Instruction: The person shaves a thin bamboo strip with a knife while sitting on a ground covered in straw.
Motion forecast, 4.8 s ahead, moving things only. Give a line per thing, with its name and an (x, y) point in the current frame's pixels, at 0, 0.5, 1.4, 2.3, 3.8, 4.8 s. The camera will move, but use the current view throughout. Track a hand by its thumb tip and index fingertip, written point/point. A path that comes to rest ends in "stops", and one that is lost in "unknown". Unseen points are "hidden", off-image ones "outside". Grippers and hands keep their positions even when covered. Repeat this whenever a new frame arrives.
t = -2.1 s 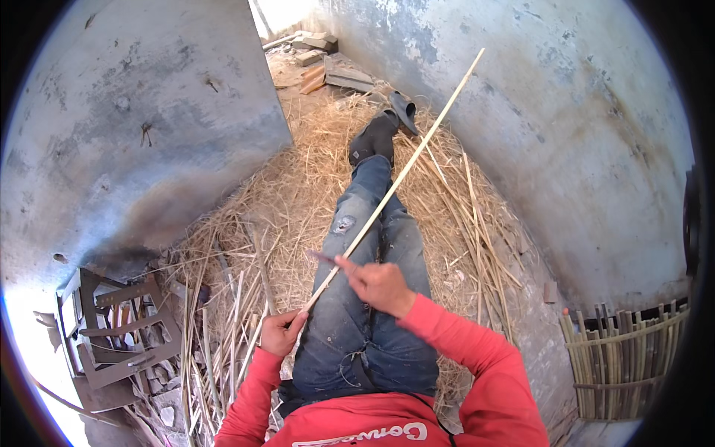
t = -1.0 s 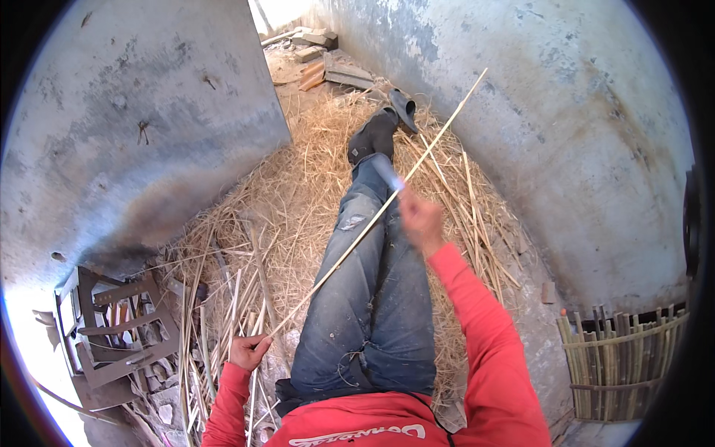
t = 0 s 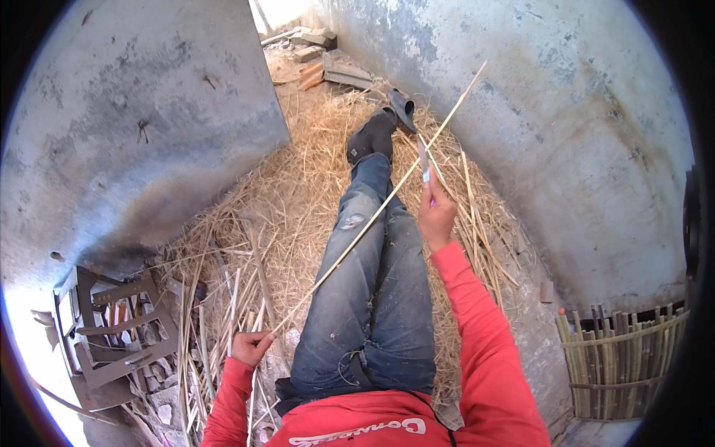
knife with pink handle: (425, 165) (412, 169) (394, 169) (445, 137) (350, 230) (360, 234)
right hand: (429, 184)/(433, 167) (421, 184)/(421, 167) (407, 187)/(404, 166) (442, 151)/(443, 136) (365, 245)/(356, 230) (375, 246)/(365, 232)

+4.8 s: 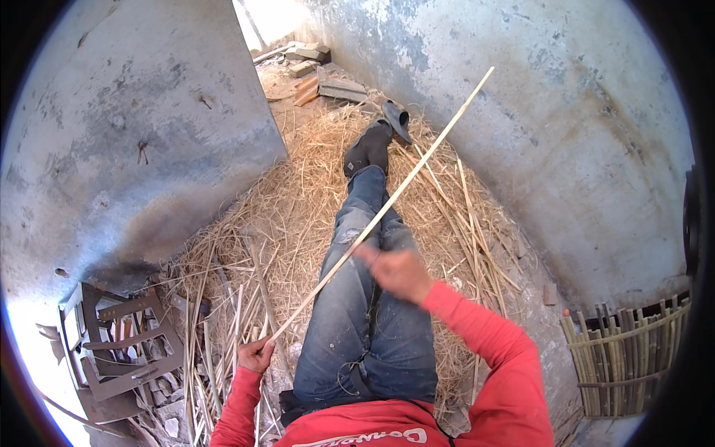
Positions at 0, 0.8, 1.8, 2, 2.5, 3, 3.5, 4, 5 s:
thin bamboo strip: (384, 208) (389, 205) (385, 207) (386, 208) (382, 209) (376, 204) (375, 211) (371, 227) (379, 221)
knife with pink handle: (357, 248) (350, 253) (354, 240) (407, 178) (352, 245) (312, 315) (311, 317) (394, 190) (422, 181)
left hand: (273, 343)/(271, 338) (277, 339)/(275, 336) (274, 340)/(276, 342) (275, 337)/(279, 339) (284, 338)/(286, 339) (297, 343)/(303, 349) (296, 344)/(307, 354) (263, 372)/(268, 372) (293, 330)/(289, 327)
right hand: (373, 260)/(363, 247) (376, 247)/(369, 236) (378, 247)/(371, 228) (406, 204)/(401, 197) (361, 264)/(352, 244) (341, 325)/(327, 312) (332, 338)/(317, 323) (388, 212)/(403, 181) (426, 196)/(428, 174)

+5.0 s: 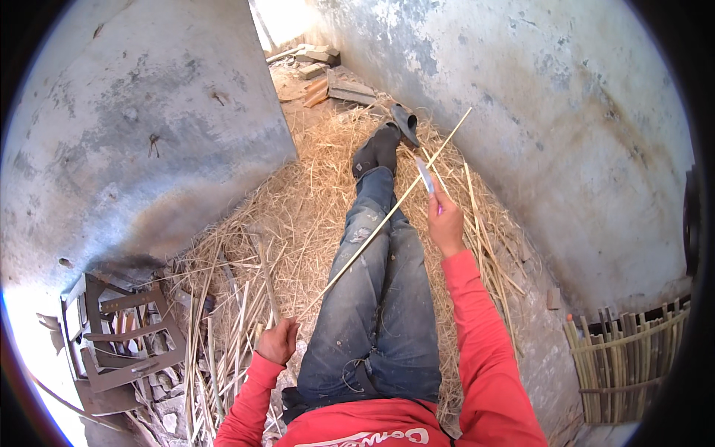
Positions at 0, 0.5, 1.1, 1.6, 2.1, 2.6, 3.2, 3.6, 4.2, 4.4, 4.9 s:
thin bamboo strip: (384, 220) (391, 223) (392, 212) (447, 256) (423, 207) (346, 130) (414, 143) (412, 148) (394, 149) (395, 161) (379, 147)
knife with pink handle: (428, 181) (435, 185) (331, 280) (452, 255) (393, 270) (367, 148) (412, 139) (418, 142) (360, 209) (460, 120) (465, 117)
left hand: (297, 327)/(293, 324) (300, 320)/(297, 318) (318, 314)/(314, 313) (354, 362)/(354, 356) (355, 339)/(366, 329) (321, 193)/(344, 186) (373, 211)/(386, 197) (367, 215)/(385, 202) (337, 230)/(361, 219) (334, 234)/(362, 221) (336, 225)/(356, 210)
right hand: (431, 196)/(434, 175) (427, 202)/(430, 181) (354, 298)/(342, 278) (427, 270)/(455, 244) (380, 287)/(393, 249) (397, 159)/(403, 152) (415, 158)/(426, 174) (423, 154)/(432, 173) (380, 204)/(400, 208) (457, 115)/(458, 138) (459, 125)/(464, 149)

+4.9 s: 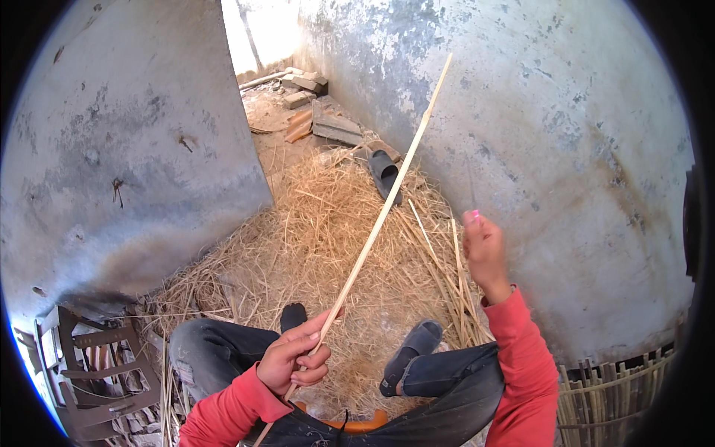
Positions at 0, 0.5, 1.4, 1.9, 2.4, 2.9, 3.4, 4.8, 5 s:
thin bamboo strip: (370, 241) (387, 252) (400, 254) (396, 251) (381, 251) (374, 249) (392, 259) (364, 274) (370, 277)
knife with pink handle: (474, 203) (412, 226) (431, 214) (408, 225) (358, 288) (355, 294) (406, 242) (335, 325) (392, 233)
left hand: (317, 337)/(339, 313) (331, 343)/(347, 317) (331, 347)/(349, 322) (327, 347)/(349, 324) (319, 340)/(347, 320) (315, 336)/(342, 316) (337, 347)/(359, 329) (328, 334)/(325, 356) (329, 342)/(325, 364)
right hand: (466, 215)/(466, 240) (420, 251)/(421, 267) (437, 234)/(435, 254) (429, 237)/(428, 260) (381, 284)/(393, 298) (372, 298)/(386, 311) (395, 267)/(400, 277) (349, 336)/(372, 333) (387, 263)/(407, 271)

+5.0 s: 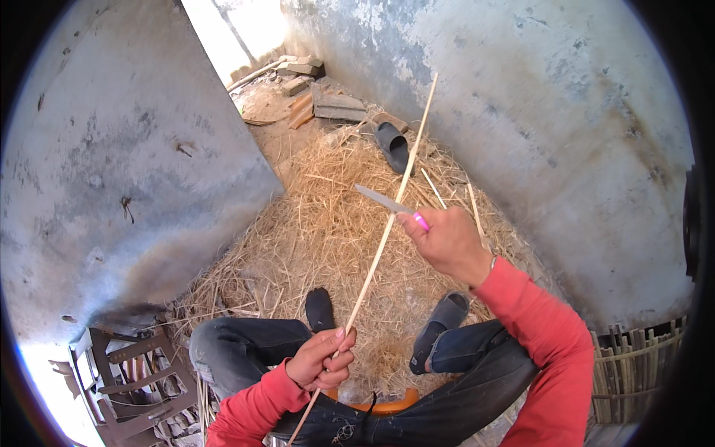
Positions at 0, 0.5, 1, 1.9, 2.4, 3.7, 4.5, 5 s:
thin bamboo strip: (378, 256) (374, 238) (389, 234) (423, 255) (388, 254) (381, 252) (390, 250) (378, 255)
knife with pink handle: (395, 207) (442, 171) (376, 261) (505, 146) (443, 184) (386, 205) (402, 192) (427, 184)
left hand: (342, 328)/(338, 350) (330, 322)/(328, 345) (338, 327)/(338, 348) (361, 341)/(367, 360) (350, 318)/(373, 323) (338, 316)/(359, 328) (341, 317)/(363, 332) (337, 314)/(350, 332)
right hand: (392, 240)/(417, 245) (442, 179)/(458, 200) (391, 267)/(414, 265) (464, 167)/(484, 178) (442, 201)/(442, 208) (398, 221)/(414, 241) (422, 206)/(428, 228) (419, 208)/(420, 223)

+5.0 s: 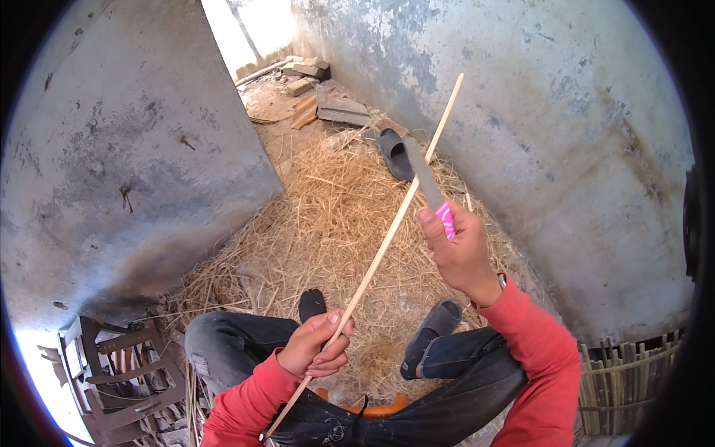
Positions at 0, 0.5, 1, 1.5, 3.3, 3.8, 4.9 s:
thin bamboo strip: (379, 257) (414, 257) (406, 253) (388, 255) (380, 231) (396, 245) (430, 231)
knife with pink handle: (431, 190) (466, 175) (448, 179) (392, 221) (421, 191) (444, 174) (538, 155)
left hand: (335, 314)/(348, 332) (357, 332)/(375, 314) (362, 341)/(366, 309) (347, 323)/(358, 300) (323, 319)/(350, 316) (336, 325)/(360, 324) (344, 347)/(358, 328)
right hand: (422, 213)/(421, 228) (433, 209)/(466, 224) (459, 192)/(466, 214) (393, 246)/(403, 254) (424, 219)/(434, 228) (450, 192)/(457, 207) (522, 162)/(514, 180)

